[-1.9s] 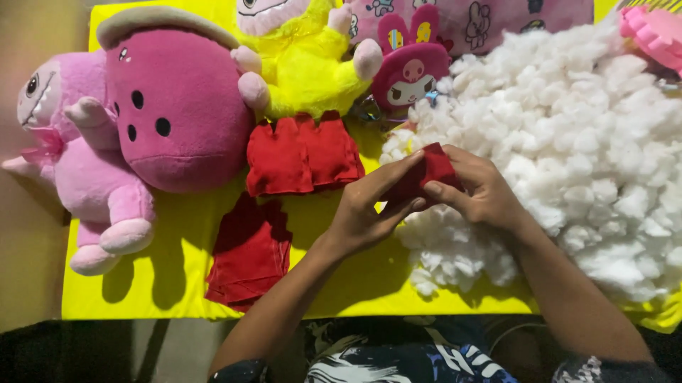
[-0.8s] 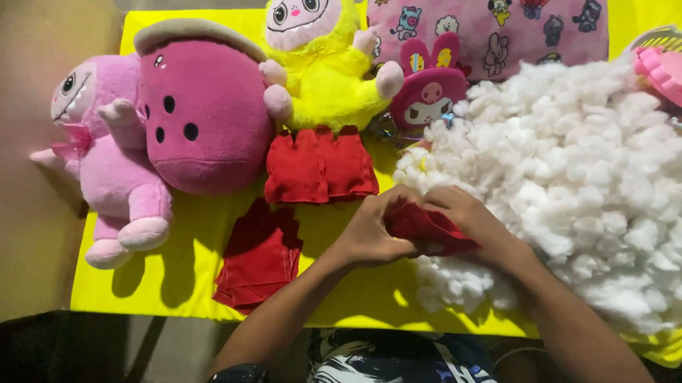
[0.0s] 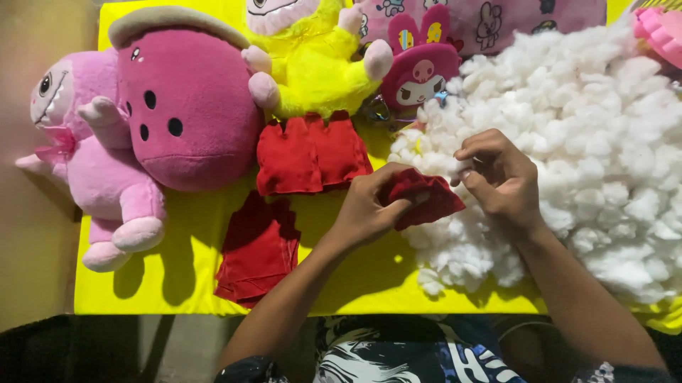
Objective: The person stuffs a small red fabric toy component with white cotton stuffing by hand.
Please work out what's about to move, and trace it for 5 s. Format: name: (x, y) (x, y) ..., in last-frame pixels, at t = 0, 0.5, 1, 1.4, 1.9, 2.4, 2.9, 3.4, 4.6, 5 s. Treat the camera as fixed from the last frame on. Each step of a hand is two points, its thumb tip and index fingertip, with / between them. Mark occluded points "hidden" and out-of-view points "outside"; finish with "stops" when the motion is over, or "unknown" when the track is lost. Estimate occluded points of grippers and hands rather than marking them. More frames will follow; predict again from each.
white cotton tuft: (460, 168) (452, 173) (441, 185) (438, 181) (438, 183) (439, 176) (440, 179) hidden hidden hidden
left hand: (416, 200)/(420, 180) (421, 200)/(422, 174) (423, 203)/(422, 178) (423, 197)/(419, 175) (426, 195)/(425, 176) (415, 185)/(426, 182) (418, 183)/(424, 179) (432, 203)/(428, 183) stops
right hand: (460, 167)/(460, 157) (459, 174)/(455, 163) (440, 186)/(435, 174) (443, 187)/(440, 181) (442, 182)/(439, 169) (440, 170)/(434, 163) (440, 178)/(436, 169) (435, 184)/(434, 178) (445, 183)/(433, 166) (437, 194)/(432, 182)

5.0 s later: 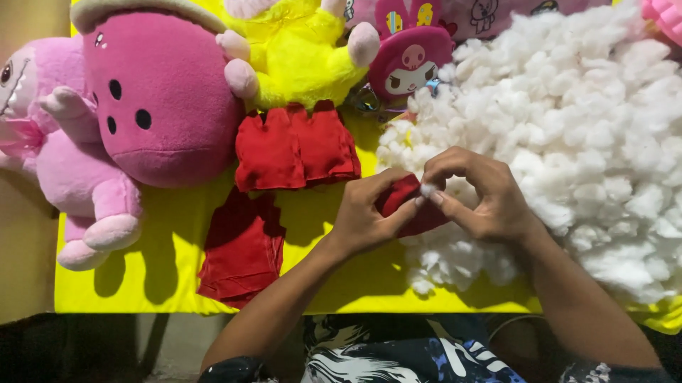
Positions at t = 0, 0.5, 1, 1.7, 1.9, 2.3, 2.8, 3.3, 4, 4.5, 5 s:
small red fabric pouch: (410, 206) (411, 209) (408, 210) (405, 201) (407, 200) (404, 200) (417, 175) (432, 181) (435, 179) (414, 184) (405, 182)
left hand: (419, 200)/(415, 185) (421, 202)/(418, 190) (413, 200)/(414, 194) (417, 193)/(411, 175) (419, 194)/(412, 171) (423, 197)/(417, 175) (416, 195)/(398, 137) (417, 195)/(422, 160) (419, 194)/(424, 166) (424, 211)/(404, 138) (419, 198)/(403, 158)
right hand: (429, 192)/(424, 180) (426, 179)/(426, 177) (440, 157)/(441, 154) (432, 189)/(418, 175) (422, 200)/(412, 179) (413, 210)/(412, 202) (425, 182)/(433, 167) (428, 186)/(429, 183) (425, 189)/(437, 192) (422, 191)/(426, 189) (432, 204)/(424, 174)

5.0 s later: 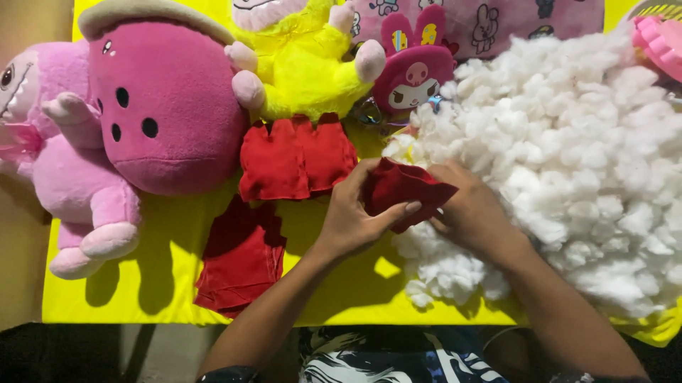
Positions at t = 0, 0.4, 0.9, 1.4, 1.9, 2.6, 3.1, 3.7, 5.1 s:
small red fabric pouch: (407, 194) (410, 205) (416, 213) (416, 216) (416, 216) (421, 212) (416, 210) (414, 212) (427, 210)
white cotton tuft: hidden hidden (437, 184) (434, 177) (431, 183) (451, 181) (439, 184) hidden hidden
left hand: (421, 209)/(406, 170) (413, 212)/(407, 188) (421, 219)/(418, 193) (419, 218)/(421, 186) (417, 218)/(422, 172) (423, 216)/(422, 184) (426, 217)/(417, 186) (416, 215)/(418, 190) (424, 207)/(425, 184)
right hand: (430, 213)/(423, 184) (436, 172)/(432, 166) (438, 176)/(438, 168) (457, 185)/(449, 166) (453, 196)/(429, 177) (459, 183)/(457, 175) (440, 193)/(444, 171) (416, 227)/(416, 211) (432, 222)/(415, 206)

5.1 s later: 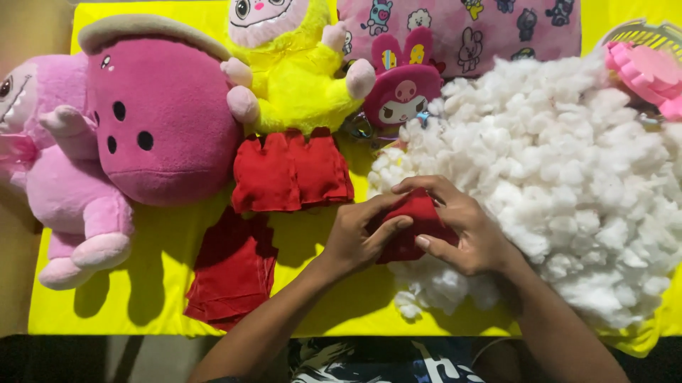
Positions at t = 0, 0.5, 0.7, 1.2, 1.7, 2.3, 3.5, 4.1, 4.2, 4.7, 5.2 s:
small red fabric pouch: (413, 226) (403, 215) (402, 218) (398, 212) (401, 219) (401, 218) (421, 210) (411, 213) (412, 216) (401, 212) (398, 209)
left hand: (410, 222)/(411, 200) (387, 206)/(392, 195) (394, 208)/(395, 194) (407, 218)/(392, 185) (399, 211)/(399, 198) (404, 215)/(403, 196) (412, 225)/(418, 193) (411, 234)/(401, 168) (411, 238)/(399, 167) (399, 227)/(390, 167) (405, 218)/(394, 170)
right hand: (418, 237)/(401, 222) (446, 185)/(430, 174) (411, 215)/(402, 198) (423, 201)/(426, 179) (429, 204)/(433, 182) (419, 214)/(408, 202) (416, 220)/(410, 217) (460, 165)/(436, 159) (405, 214)/(406, 176) (427, 187)/(416, 179) (439, 187)/(421, 175)

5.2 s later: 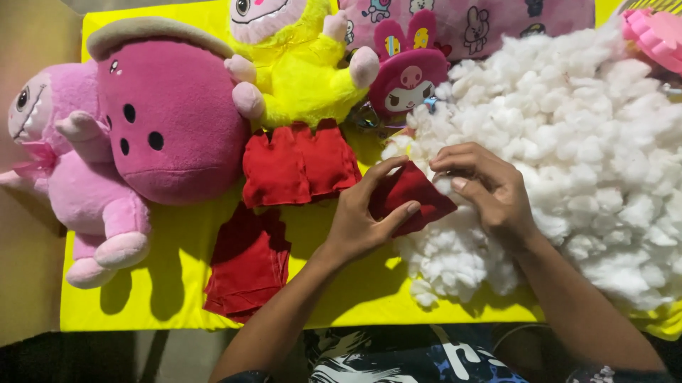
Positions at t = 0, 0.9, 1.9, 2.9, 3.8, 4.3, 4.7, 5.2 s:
small red fabric pouch: (410, 199) (413, 219) (414, 225) (415, 211) (414, 213) (414, 218) (409, 219) (407, 219)
white cotton tuft: hidden (418, 188) (431, 189) (454, 168) (465, 168) (432, 188) (425, 197) hidden
left hand: (418, 208)/(406, 159) (410, 215)/(421, 199) (406, 216)/(419, 203) (408, 203)/(412, 171) (419, 209)/(412, 168) (411, 214)/(415, 189) stops
right hand: (453, 176)/(434, 164) (427, 193)/(426, 182) (442, 183)/(439, 179) (457, 164)/(459, 155) (469, 161)/(470, 157) (438, 192)/(435, 181) (430, 201)/(429, 188) (428, 208)/(422, 203)

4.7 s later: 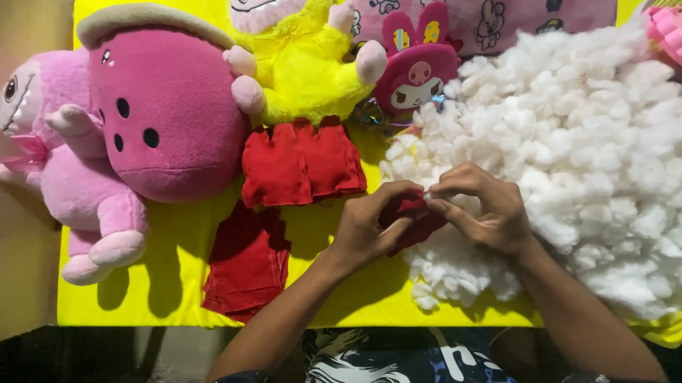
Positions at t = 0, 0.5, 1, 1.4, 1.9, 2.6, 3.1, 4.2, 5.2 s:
small red fabric pouch: (412, 219) (410, 219) (410, 209) (420, 200) (428, 194) (426, 196) (424, 194) (414, 201) (416, 205)
left hand: (415, 216)/(420, 187) (418, 213)/(416, 188) (425, 214)/(416, 172) (418, 212)/(419, 171) (414, 208)/(414, 177) (410, 206)/(417, 183) (409, 204)/(408, 180) (418, 204)/(408, 176) (415, 207)/(412, 184)
right hand: (435, 200)/(434, 187) (432, 208)/(426, 203) (434, 203)/(424, 197) (425, 201)/(438, 189) (435, 201)/(440, 187) (429, 203)/(437, 199) (475, 158)/(454, 154) (465, 172)/(451, 170) (437, 174)/(442, 170)

